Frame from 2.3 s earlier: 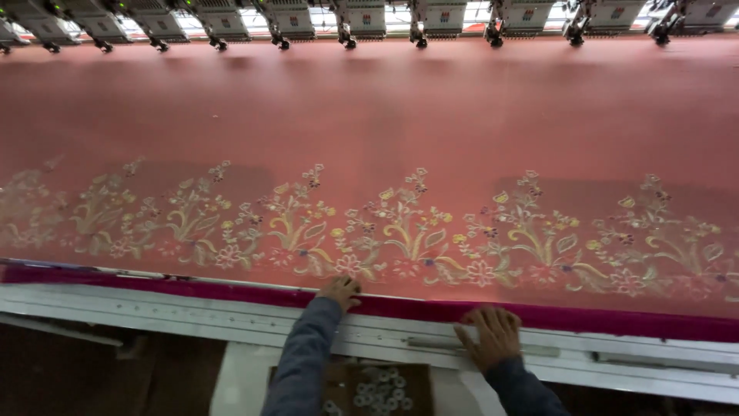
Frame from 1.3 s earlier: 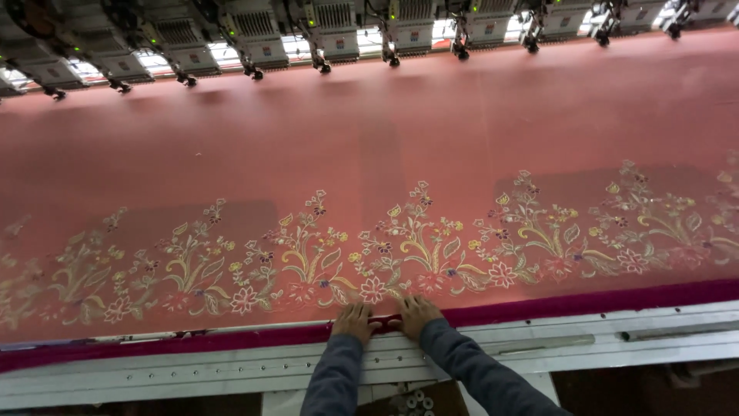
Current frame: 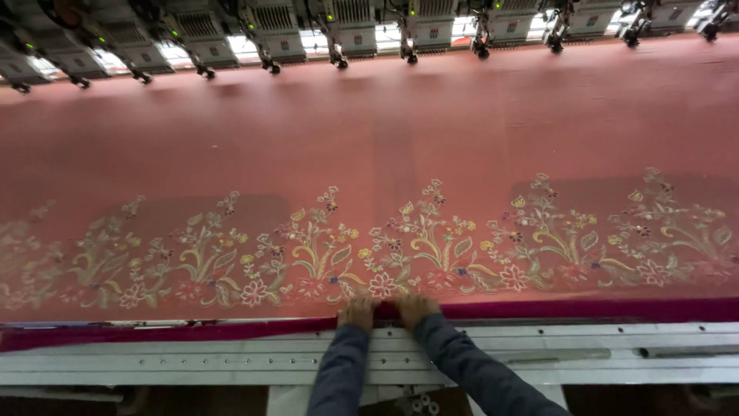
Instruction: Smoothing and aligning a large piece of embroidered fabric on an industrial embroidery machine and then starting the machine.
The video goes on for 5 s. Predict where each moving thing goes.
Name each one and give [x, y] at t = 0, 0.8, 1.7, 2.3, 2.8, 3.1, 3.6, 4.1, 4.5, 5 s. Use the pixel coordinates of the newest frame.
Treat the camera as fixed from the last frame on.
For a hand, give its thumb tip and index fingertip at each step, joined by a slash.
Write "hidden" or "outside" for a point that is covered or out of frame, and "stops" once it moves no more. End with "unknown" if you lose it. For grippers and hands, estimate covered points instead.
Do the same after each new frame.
grey fabric clamp strip: [388, 302] [425, 382] [435, 353] [435, 353] [435, 353] [435, 353] [435, 353] [435, 353] hidden hidden
grey fabric clamp strip: [275, 320] [275, 320] [338, 315] [332, 312] [321, 355] [318, 358] [300, 362] stops
black-and-white fabric clamp strip: [162, 324] [162, 324] [162, 324] [162, 324] [162, 324] [162, 324] [286, 315] [314, 316] [300, 360] [406, 360]
blue fabric clamp strip: [58, 325] [58, 325] [58, 325] [58, 325] [58, 325] [58, 325] [58, 325] [58, 325] [58, 325] [178, 320]
left hand: [375, 306]/[369, 303] [320, 334]/[318, 319] [368, 318]/[362, 298] [370, 312]/[364, 315] [323, 331]/[322, 320] [333, 324]/[326, 314] [351, 319]/[343, 308] [341, 313]/[343, 306] [287, 326]/[285, 323] [288, 326]/[290, 318]
right hand: [397, 308]/[406, 304] [427, 367]/[426, 348] [373, 316]/[389, 299] [373, 315]/[388, 300] [378, 366]/[376, 354] [400, 365]/[405, 341] [365, 320]/[367, 309] [362, 316]/[368, 313] [348, 367]/[345, 357] [312, 339]/[319, 321]

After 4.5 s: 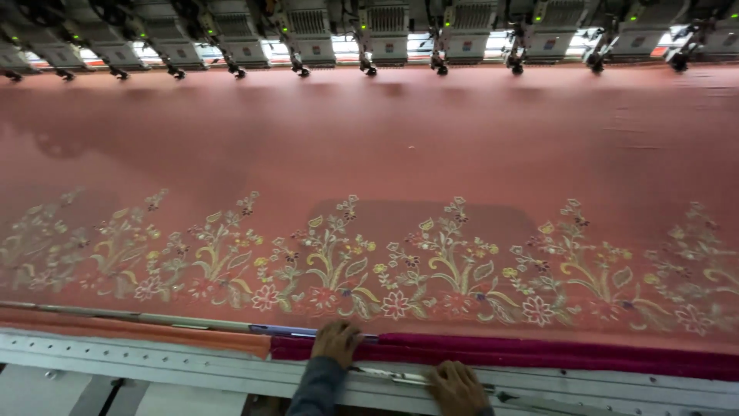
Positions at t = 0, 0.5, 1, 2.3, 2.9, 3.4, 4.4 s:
black-and-white fabric clamp strip: [421, 379] [533, 391] [533, 391] [533, 391] [533, 391] [533, 391] hidden
blue fabric clamp strip: [314, 333] [331, 329] [378, 329] [625, 411] stops
grey fabric clamp strip: [191, 322] [191, 322] [191, 322] [375, 345] [455, 359] [450, 359] [492, 405]
grey fabric clamp strip: [83, 311] [83, 311] [83, 311] [83, 311] [83, 311] [83, 311] [304, 356]
left hand: [362, 335]/[358, 331] [364, 335]/[365, 326] [380, 326]/[381, 319] [367, 341]/[368, 328] [425, 348]/[427, 340] [433, 337]/[421, 341] [342, 342]/[332, 329]
right hand: [429, 385]/[427, 374] [395, 352]/[401, 334] [399, 332]/[406, 319] [395, 344]/[406, 333] [448, 356]/[462, 334] [454, 364]/[458, 354] [343, 342]/[362, 333]

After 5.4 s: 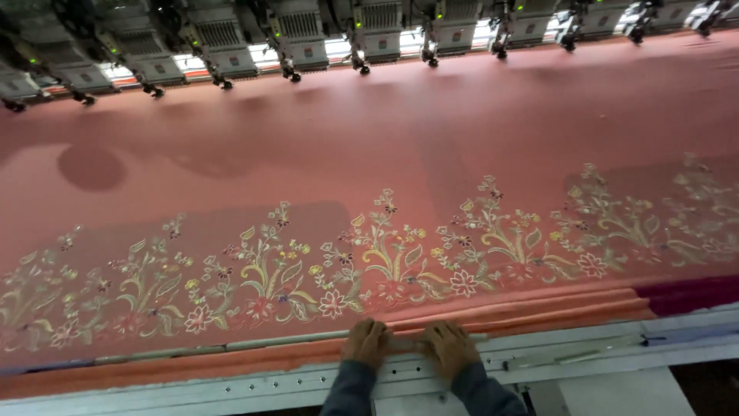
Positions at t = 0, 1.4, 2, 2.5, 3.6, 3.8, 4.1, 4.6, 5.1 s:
grey fabric clamp strip: [409, 344] [439, 369] [439, 369] [439, 369] [439, 369] [439, 369] [439, 369] hidden hidden
grey fabric clamp strip: [289, 340] [294, 342] [296, 342] [305, 331] [319, 383] stops
grey fabric clamp strip: [162, 354] [162, 354] [162, 354] [162, 354] [178, 351] [182, 352] [195, 349] [197, 351] [170, 351]
left hand: [389, 330]/[384, 329] [306, 340]/[298, 322] [295, 339]/[299, 330] [300, 329]/[301, 323] [193, 353]/[198, 344] [200, 352]/[191, 344] [193, 345]/[189, 337] [190, 349]/[194, 341] [175, 346]/[165, 345]
right hand: [417, 345]/[423, 330] [315, 339]/[324, 308] [311, 340]/[319, 313] [329, 329]/[331, 319] [215, 361]/[234, 342] [200, 356]/[209, 344] [213, 348]/[238, 325] [209, 351]/[229, 333] [186, 350]/[202, 349]

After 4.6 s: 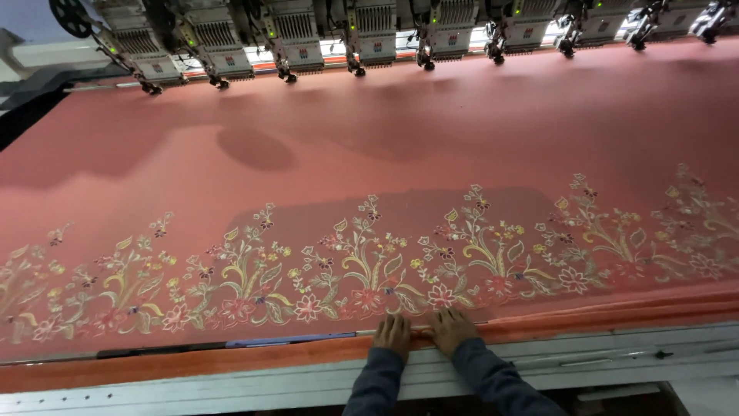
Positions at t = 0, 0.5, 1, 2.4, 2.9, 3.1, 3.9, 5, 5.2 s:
grey fabric clamp strip: [421, 329] [414, 327] [428, 375] [452, 377] [452, 377] [452, 377] [452, 377] hidden hidden
blue fabric clamp strip: [291, 340] [291, 340] [291, 340] [297, 330] [291, 386] [290, 386] [308, 389] stops
black fabric clamp strip: [162, 349] [162, 349] [162, 349] [162, 349] [162, 349] [162, 349] [179, 351] [131, 393] [103, 398]
left hand: [401, 328]/[403, 320] [412, 323]/[397, 322] [344, 343]/[345, 331] [296, 325]/[293, 322] [224, 352]/[226, 339] [208, 347]/[211, 338] [203, 346]/[189, 341] [96, 358]/[102, 348] [90, 354]/[94, 350]
right hand: [422, 330]/[433, 314] [419, 327]/[427, 327] [440, 380]/[438, 365] [300, 322]/[314, 326] [292, 393]/[305, 374] [281, 399]/[300, 368] [200, 351]/[222, 330] [192, 389]/[174, 376] [132, 399]/[155, 365]

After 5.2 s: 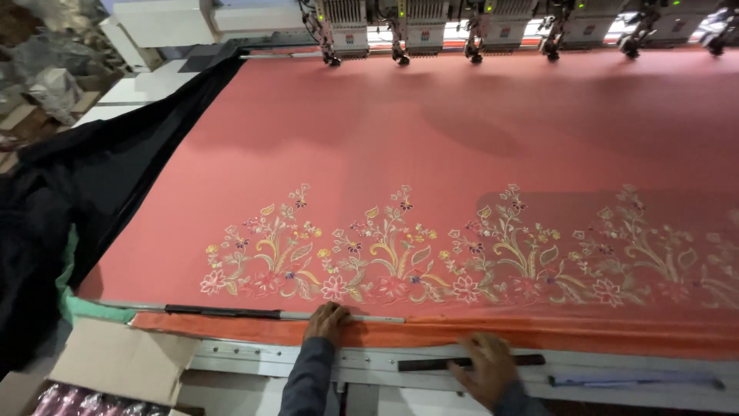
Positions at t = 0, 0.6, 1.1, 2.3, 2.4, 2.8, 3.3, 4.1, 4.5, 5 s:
grey fabric clamp strip: [343, 318] [341, 316] [339, 315] [343, 315] [341, 313] [332, 309] [330, 306] [332, 322] [333, 350] [320, 352]
left hand: [349, 315]/[349, 311] [334, 313]/[330, 308] [357, 331]/[356, 315] [354, 325]/[367, 316] [357, 325]/[367, 316] [358, 321]/[364, 320] [349, 323]/[356, 316] [358, 330]/[364, 319] [336, 341]/[337, 332] [294, 309]/[290, 307]
right hand: [450, 365]/[455, 335] [348, 320]/[362, 312] [370, 325]/[363, 310] [371, 332]/[376, 328] [365, 330]/[371, 333] [359, 327]/[369, 333] [364, 319]/[369, 318] [373, 332]/[379, 321] [368, 353]/[368, 345] [314, 333]/[313, 318]

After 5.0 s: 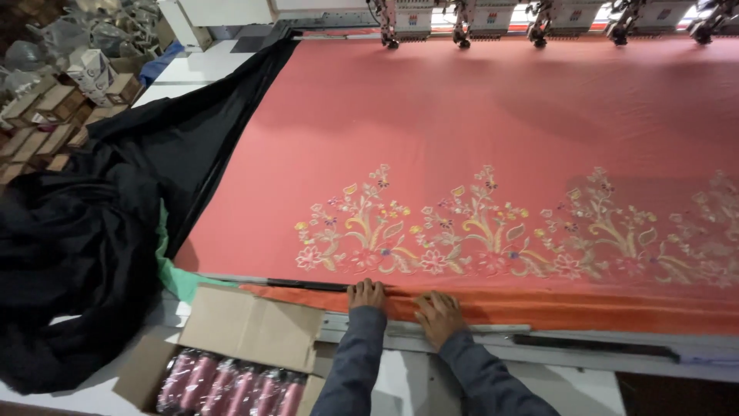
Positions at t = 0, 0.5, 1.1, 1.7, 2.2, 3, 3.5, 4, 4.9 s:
black fabric clamp strip: [327, 287] [327, 284] [335, 287] [330, 289] [311, 303] [288, 310] [267, 316] stops
cardboard box of thread spools: [231, 370] [231, 370] [231, 370] [231, 370] [231, 370] [231, 370] [277, 377] [304, 391] [304, 391]
left hand: [381, 291]/[376, 289] [373, 284]/[361, 273] [337, 285]/[336, 274] [343, 294]/[335, 281] [322, 273]/[319, 272] [256, 277]/[252, 276] [259, 284]/[255, 277] [262, 287]/[253, 275] [278, 300]/[277, 289]
right hand: [416, 313]/[413, 299] [380, 295]/[387, 279] [346, 293]/[363, 276] [344, 293]/[361, 281] [344, 301]/[360, 304] [321, 277]/[320, 277] [303, 397]/[309, 349] [283, 312]/[291, 295] [328, 316]/[334, 294]

